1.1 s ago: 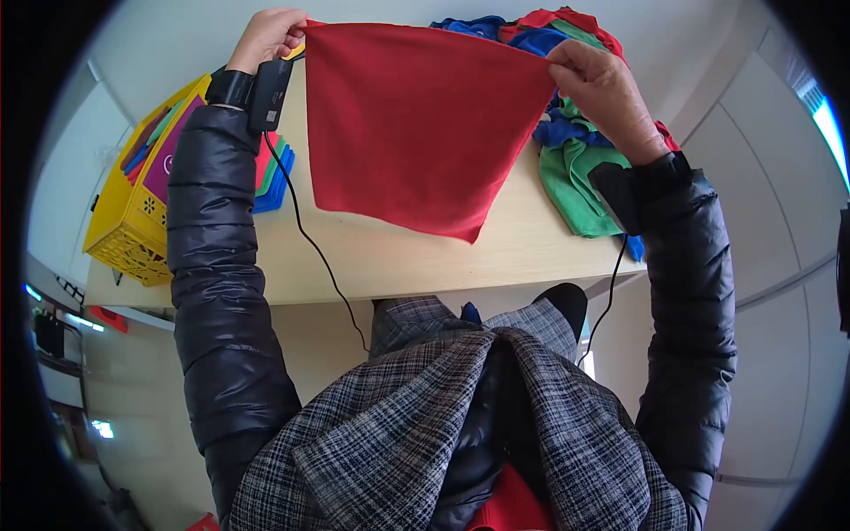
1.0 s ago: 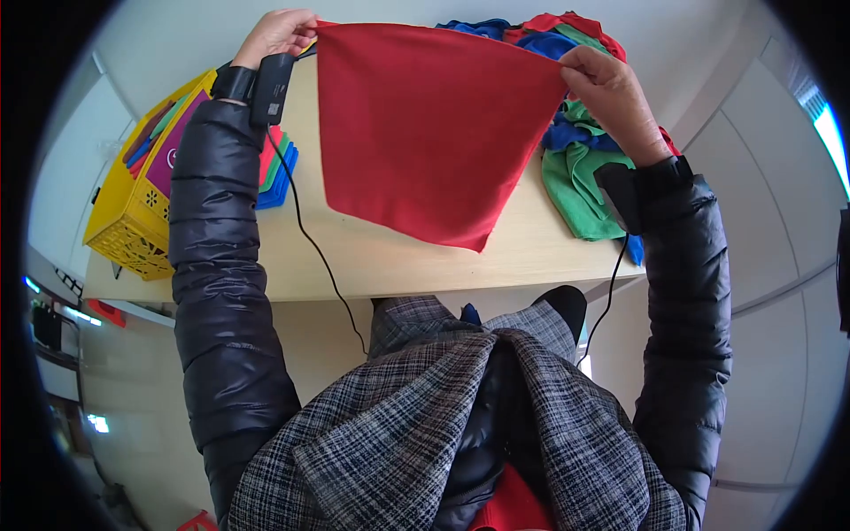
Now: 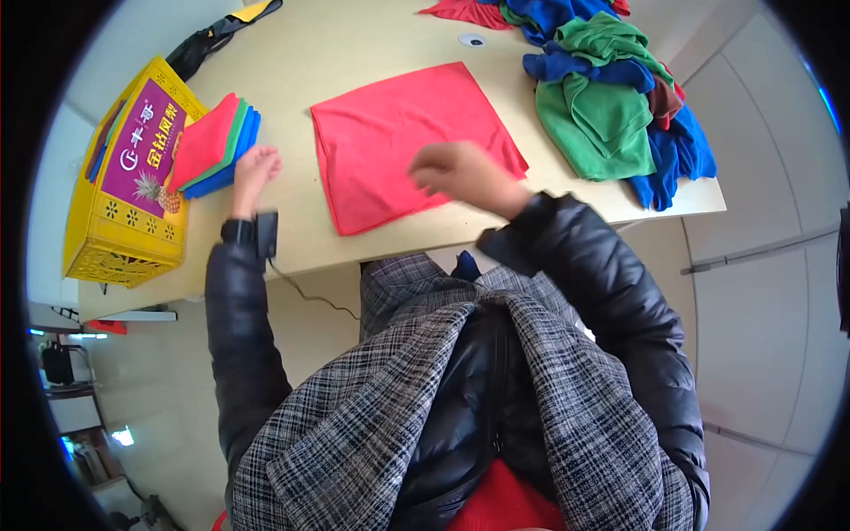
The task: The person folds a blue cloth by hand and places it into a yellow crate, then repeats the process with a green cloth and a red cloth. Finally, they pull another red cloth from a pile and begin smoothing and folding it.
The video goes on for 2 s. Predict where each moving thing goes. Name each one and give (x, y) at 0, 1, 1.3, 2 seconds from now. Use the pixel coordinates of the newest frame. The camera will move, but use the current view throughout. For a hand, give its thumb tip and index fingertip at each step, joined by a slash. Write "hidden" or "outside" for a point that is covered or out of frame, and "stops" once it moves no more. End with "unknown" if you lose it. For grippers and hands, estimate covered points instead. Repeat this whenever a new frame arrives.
left hand: (277, 156)/(279, 152) (347, 217)/(337, 225) (344, 217)/(336, 223) (333, 224)/(327, 226)
right hand: (423, 174)/(419, 171) (510, 153)/(516, 156) (506, 150)/(509, 157) (517, 167)/(523, 167)

